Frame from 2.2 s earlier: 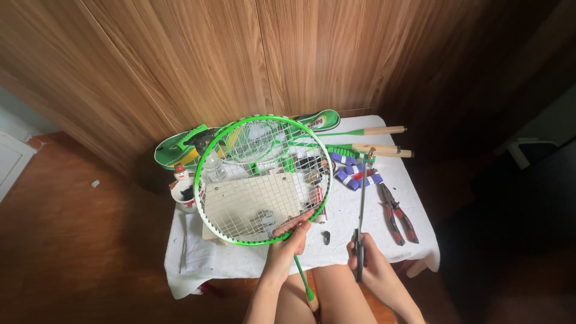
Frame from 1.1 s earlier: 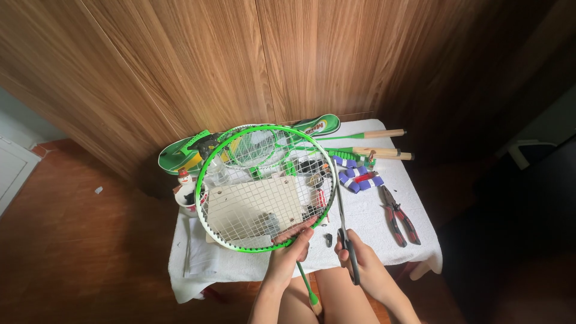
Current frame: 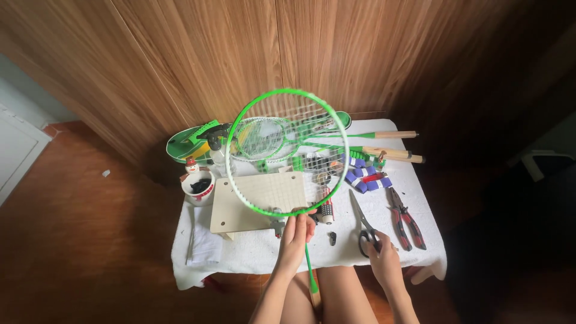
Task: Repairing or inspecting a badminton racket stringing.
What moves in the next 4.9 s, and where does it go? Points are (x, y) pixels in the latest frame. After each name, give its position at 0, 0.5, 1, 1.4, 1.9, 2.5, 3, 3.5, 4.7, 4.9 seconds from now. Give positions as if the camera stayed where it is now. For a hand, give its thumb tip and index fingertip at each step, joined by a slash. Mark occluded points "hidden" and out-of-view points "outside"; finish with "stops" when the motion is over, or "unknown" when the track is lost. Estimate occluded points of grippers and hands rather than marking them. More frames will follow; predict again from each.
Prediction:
green and white badminton racket: (287, 153) (307, 122) (306, 132) (295, 148) (304, 150) (318, 153) (318, 156) (317, 156) (315, 167) (314, 168)
left hand: (303, 214)/(315, 212) (311, 207)/(326, 207) (309, 201)/(324, 203) (302, 207)/(318, 206) (307, 210)/(323, 209) (315, 214)/(333, 215) (216, 169)/(227, 149) (262, 88)/(292, 116) (275, 113)/(293, 106) (274, 114)/(292, 108)
right hand: (368, 245)/(378, 235) (348, 259)/(353, 248) (351, 249)/(352, 241) (365, 231)/(365, 227) unknown

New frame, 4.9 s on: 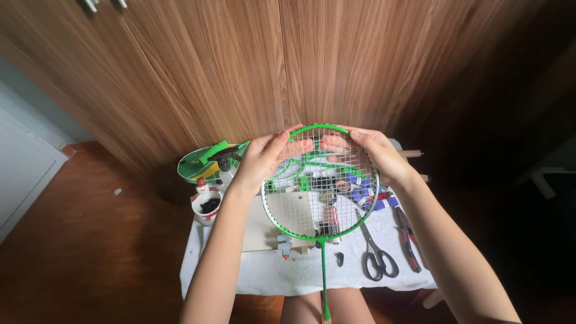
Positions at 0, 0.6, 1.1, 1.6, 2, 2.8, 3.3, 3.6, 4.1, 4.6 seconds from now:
left hand: (283, 133)/(299, 127) (283, 133)/(299, 138) (281, 134)/(300, 138) (282, 135)/(304, 139) (283, 135)/(305, 140) (284, 138)/(299, 144) (283, 136)/(300, 146) (281, 135)/(304, 141) (284, 136)/(309, 153) (281, 136)/(306, 147)

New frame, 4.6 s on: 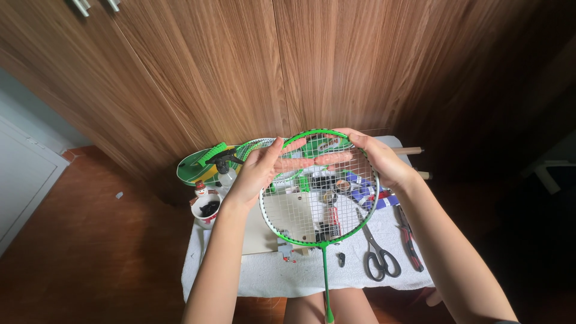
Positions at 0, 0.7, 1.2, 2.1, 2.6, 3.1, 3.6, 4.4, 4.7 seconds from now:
left hand: (277, 139)/(302, 149) (276, 138)/(303, 149) (274, 137)/(301, 145) (280, 141)/(284, 137) (279, 141)/(290, 150) (278, 139)/(297, 149) (277, 140)/(297, 145) stops
right hand: (351, 133)/(329, 136) (352, 137)/(340, 128) (353, 138)/(348, 125) (357, 134)/(346, 128) (356, 134)/(344, 130) (358, 132)/(336, 134) (358, 132)/(335, 134) (356, 133)/(328, 139) (357, 133)/(335, 135)

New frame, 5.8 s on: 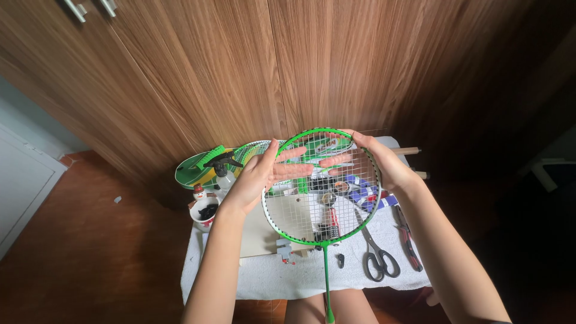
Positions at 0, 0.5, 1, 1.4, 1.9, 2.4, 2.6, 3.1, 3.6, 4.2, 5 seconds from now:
left hand: (272, 140)/(303, 150) (271, 142)/(304, 154) (271, 141)/(303, 150) (268, 140)/(303, 152) (270, 140)/(304, 154) (270, 141)/(303, 153) (272, 140)/(304, 154) (270, 140)/(302, 153) (270, 143)/(301, 157) (271, 143)/(305, 156) (275, 147)/(288, 153)
right hand: (354, 132)/(327, 137) (354, 133)/(326, 141) (350, 134)/(326, 139) (352, 133)/(326, 137) (354, 133)/(335, 133) (358, 137)/(341, 134) (363, 141)/(350, 132) (362, 140)/(350, 133) (363, 139)/(333, 141) (364, 135)/(327, 147) (364, 136)/(327, 145)

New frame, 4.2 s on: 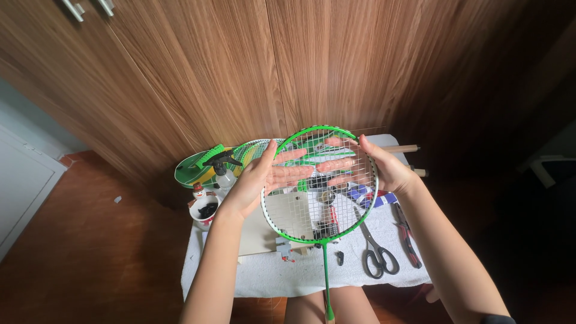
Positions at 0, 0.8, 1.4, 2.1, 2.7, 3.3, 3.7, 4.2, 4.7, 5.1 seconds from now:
left hand: (271, 141)/(305, 153) (274, 145)/(288, 151) (271, 142)/(302, 151) (270, 143)/(302, 155) stops
right hand: (364, 133)/(326, 144) (363, 133)/(327, 143) (365, 135)/(324, 145) (362, 136)/(324, 144) (362, 137)/(330, 138) (360, 140)/(346, 126) (361, 140)/(350, 128) (362, 142)/(358, 130) (371, 135)/(339, 137) (368, 133)/(332, 149)

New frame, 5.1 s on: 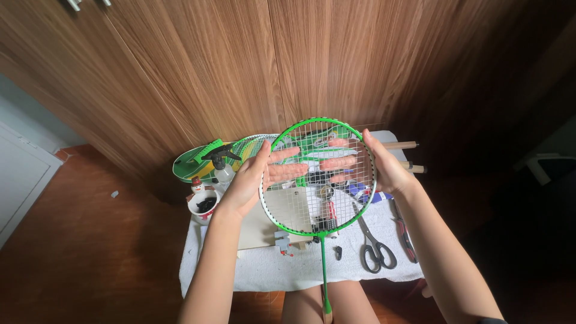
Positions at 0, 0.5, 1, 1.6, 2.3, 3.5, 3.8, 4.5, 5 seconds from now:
right hand: (367, 128)/(331, 144) (365, 129)/(327, 145) (367, 130)/(327, 143) (371, 132)/(335, 139) (368, 134)/(342, 133) (383, 133)/(325, 143) (385, 134)/(325, 143) (381, 138)/(329, 142) (377, 143)/(336, 138)

